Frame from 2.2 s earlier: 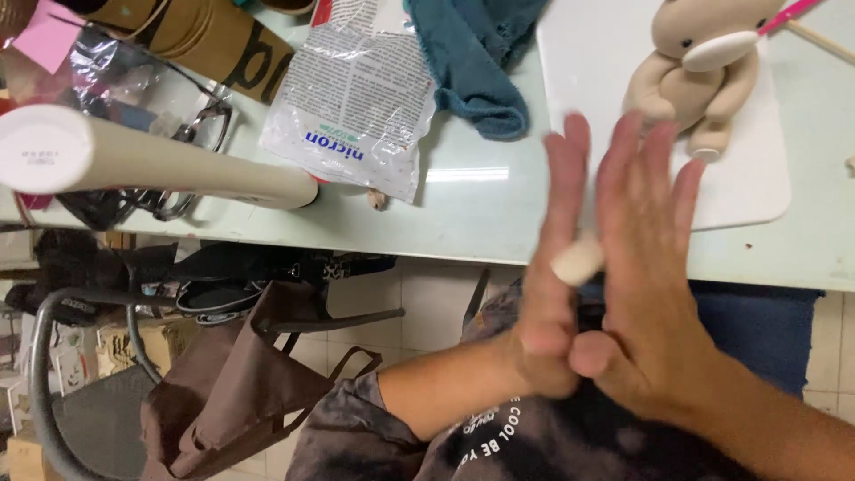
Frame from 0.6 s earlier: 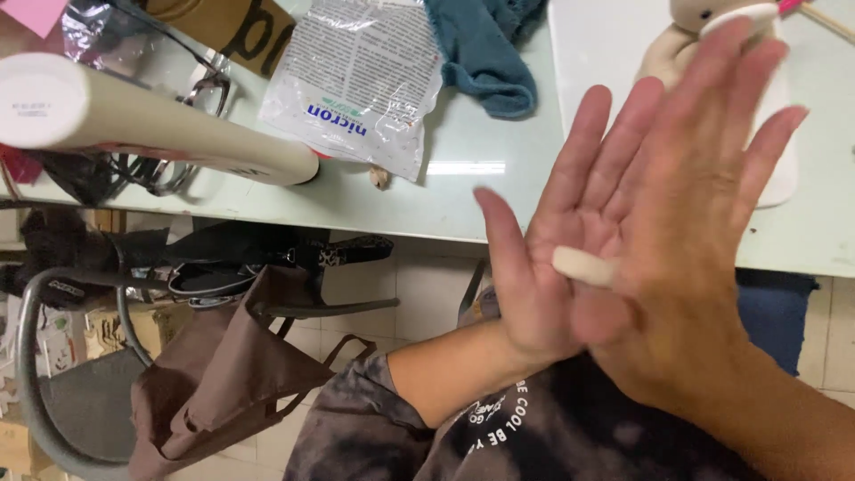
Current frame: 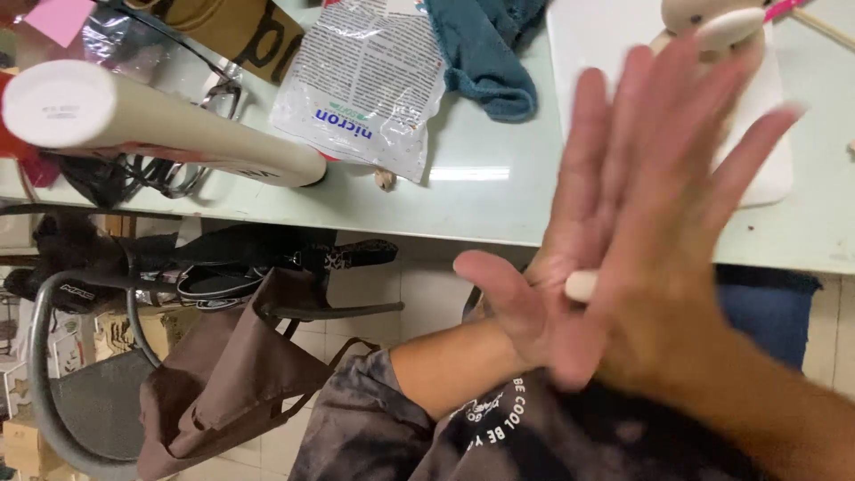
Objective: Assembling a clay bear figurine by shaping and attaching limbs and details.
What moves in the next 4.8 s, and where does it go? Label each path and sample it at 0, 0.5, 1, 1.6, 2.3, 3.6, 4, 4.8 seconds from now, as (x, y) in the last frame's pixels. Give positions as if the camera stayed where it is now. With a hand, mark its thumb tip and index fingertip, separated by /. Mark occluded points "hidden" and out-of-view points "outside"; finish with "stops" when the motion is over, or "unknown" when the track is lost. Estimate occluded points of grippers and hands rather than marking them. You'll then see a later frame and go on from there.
beige clay leg: (583, 286) (568, 270) (551, 271) (593, 251) (600, 225) (598, 176) (619, 200) (628, 122)
left hand: (473, 321)/(567, 79) (443, 154)/(613, 49) (491, 127)/(639, 79) (573, 253)/(563, 204) (586, 241)/(576, 193) (619, 155)/(609, 159) (643, 151)/(634, 167) (615, 131)/(610, 87)
right hand: (793, 185)/(797, 55) (579, 281)/(601, 249) (573, 283)/(569, 254) (588, 273)/(611, 244) (595, 242)/(625, 235) (617, 202)/(622, 217) (605, 224)/(656, 206) (612, 141)/(645, 142)

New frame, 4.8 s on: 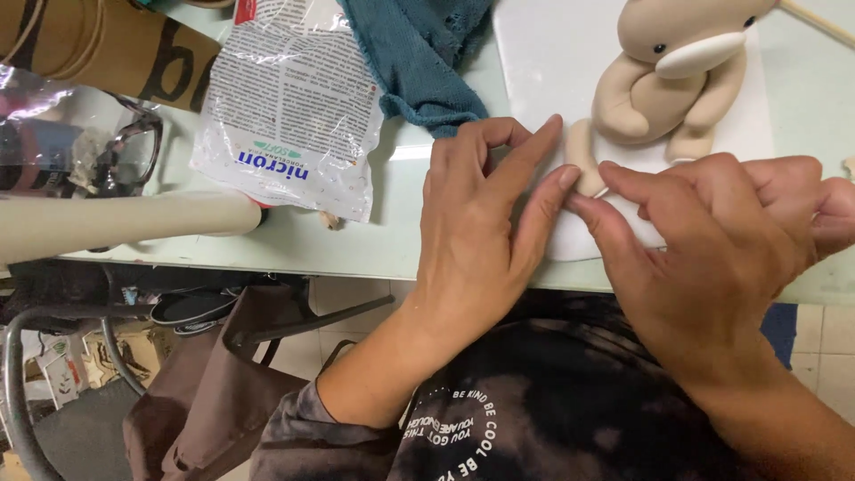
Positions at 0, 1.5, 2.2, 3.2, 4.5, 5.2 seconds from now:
beige clay leg: (583, 158) (592, 148) (602, 143) (606, 150) (599, 134) (584, 139)
clay bear figurine: (675, 69) (681, 66) (687, 68) (679, 64) (692, 45) (691, 38)
left hand: (565, 177)/(556, 123) (596, 189)/(580, 111) (617, 181)/(584, 105) (596, 182)/(597, 113) (631, 173)/(586, 120) (549, 152)/(544, 80)
right hand: (568, 172)/(605, 174) (634, 193)/(688, 98) (629, 200)/(693, 131) (678, 197)/(699, 112) (658, 160)/(709, 120) (641, 155)/outside

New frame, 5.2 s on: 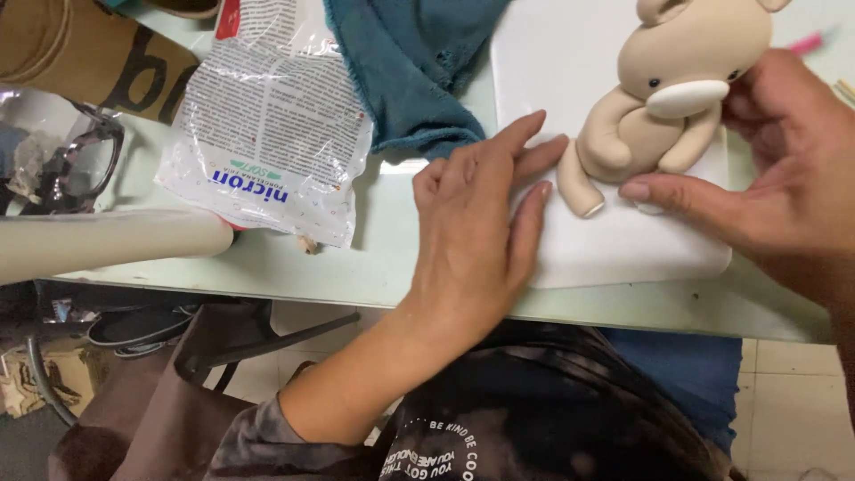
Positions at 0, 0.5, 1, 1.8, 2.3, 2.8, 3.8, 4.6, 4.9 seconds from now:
clay bear figurine: (675, 96) (674, 125) (669, 113) (663, 129) (665, 121) (670, 115) (663, 120) (671, 124) (664, 127)
left hand: (539, 190)/(538, 122) (535, 197)/(541, 131) (513, 202)/(564, 141) (515, 203)/(578, 137) (523, 202)/(581, 142) (508, 197)/(571, 114) (593, 236)/(558, 128) (589, 225)/(549, 135) (599, 222)/(553, 127)
right hand: (624, 198)/(671, 60) (613, 188)/(663, 93) (624, 196)/(660, 100) (623, 212)/(639, 112) (618, 192)/(648, 104) (642, 220)/(656, 92) (630, 186)/(639, 94) stops

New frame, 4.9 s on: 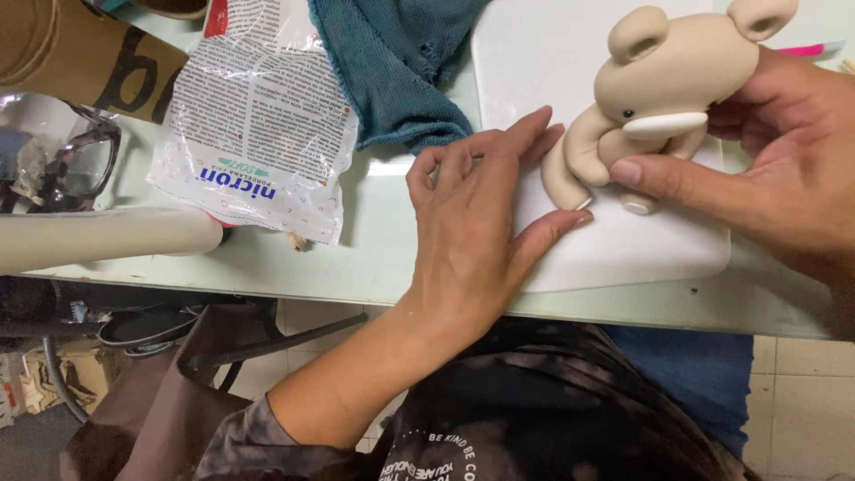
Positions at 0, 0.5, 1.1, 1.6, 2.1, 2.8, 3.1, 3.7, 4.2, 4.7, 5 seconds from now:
beige clay leg: (561, 178) (563, 180) (568, 183) (600, 185) (607, 198) (599, 204) (599, 204) (587, 200) (586, 206) stops
clay bear figurine: (655, 114) (651, 113) (652, 109) (662, 122) (679, 111) (675, 112) (677, 112) (674, 113) (672, 119) stops
left hand: (588, 215)/(537, 116) (596, 225)/(541, 117) (567, 224)/(545, 121) (618, 222)/(578, 72) (639, 178)/(626, 85) (625, 167)/(622, 115) (625, 169)/(621, 117) (589, 182)/(594, 102) (594, 179)/(606, 116) stops
right hand: (623, 174)/(632, 85) (619, 176)/(627, 83) (641, 217)/(645, 96) (644, 241)/(701, 89) (638, 234)/(708, 162) (647, 225)/(682, 194) (654, 217)/(680, 191) (741, 292)/(687, 195) (763, 296)/(664, 190) (745, 326)/(692, 184) (721, 312)/(691, 181)

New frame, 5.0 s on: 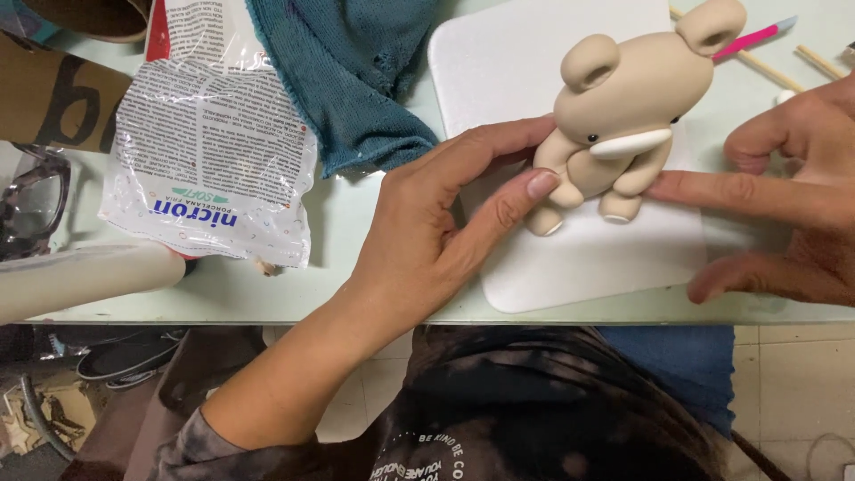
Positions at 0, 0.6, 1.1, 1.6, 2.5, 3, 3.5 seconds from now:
beige clay leg: (542, 216) (534, 204) (537, 206) (550, 206) (566, 227) stops
clay bear figurine: (621, 126) (618, 122) (609, 122) (614, 127) (683, 148) (672, 178) (678, 172)
left hand: (544, 185)/(552, 124) (515, 199)/(543, 110) (549, 254)/(538, 123) (564, 246)/(547, 118) (640, 138)/outside (656, 169)/(684, 79) (637, 152)/(672, 48)
right hand: (693, 301)/(653, 174) (680, 283)/(670, 169) (625, 251)/(639, 101) (616, 247)/(634, 119) (621, 237)/(632, 105) (601, 229)/(641, 131) (635, 248)/(666, 96)

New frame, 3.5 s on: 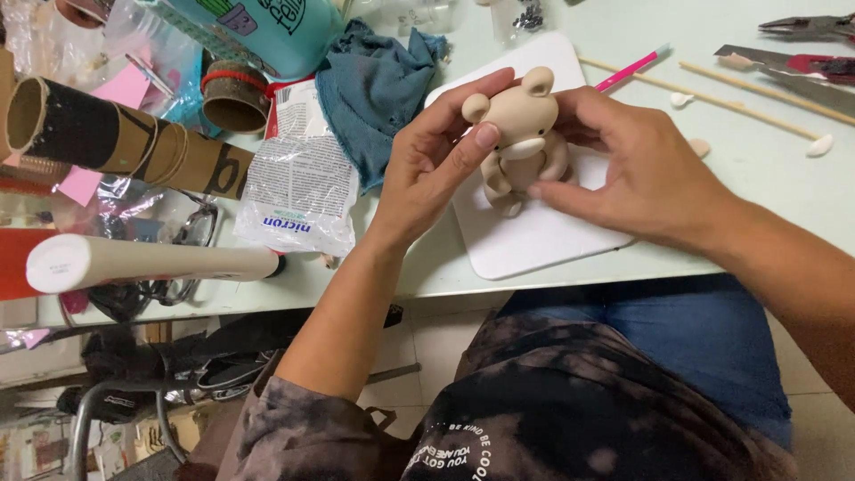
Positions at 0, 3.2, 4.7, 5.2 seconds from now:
beige clay leg: (504, 200) (444, 243) (494, 264) (490, 258)
left hand: (492, 132)/(507, 81) (435, 285)/(419, 213) (497, 309)/(444, 233) (482, 298)/(466, 230)
right hand: (534, 198)/(528, 106) (403, 96)/(423, 71) unknown

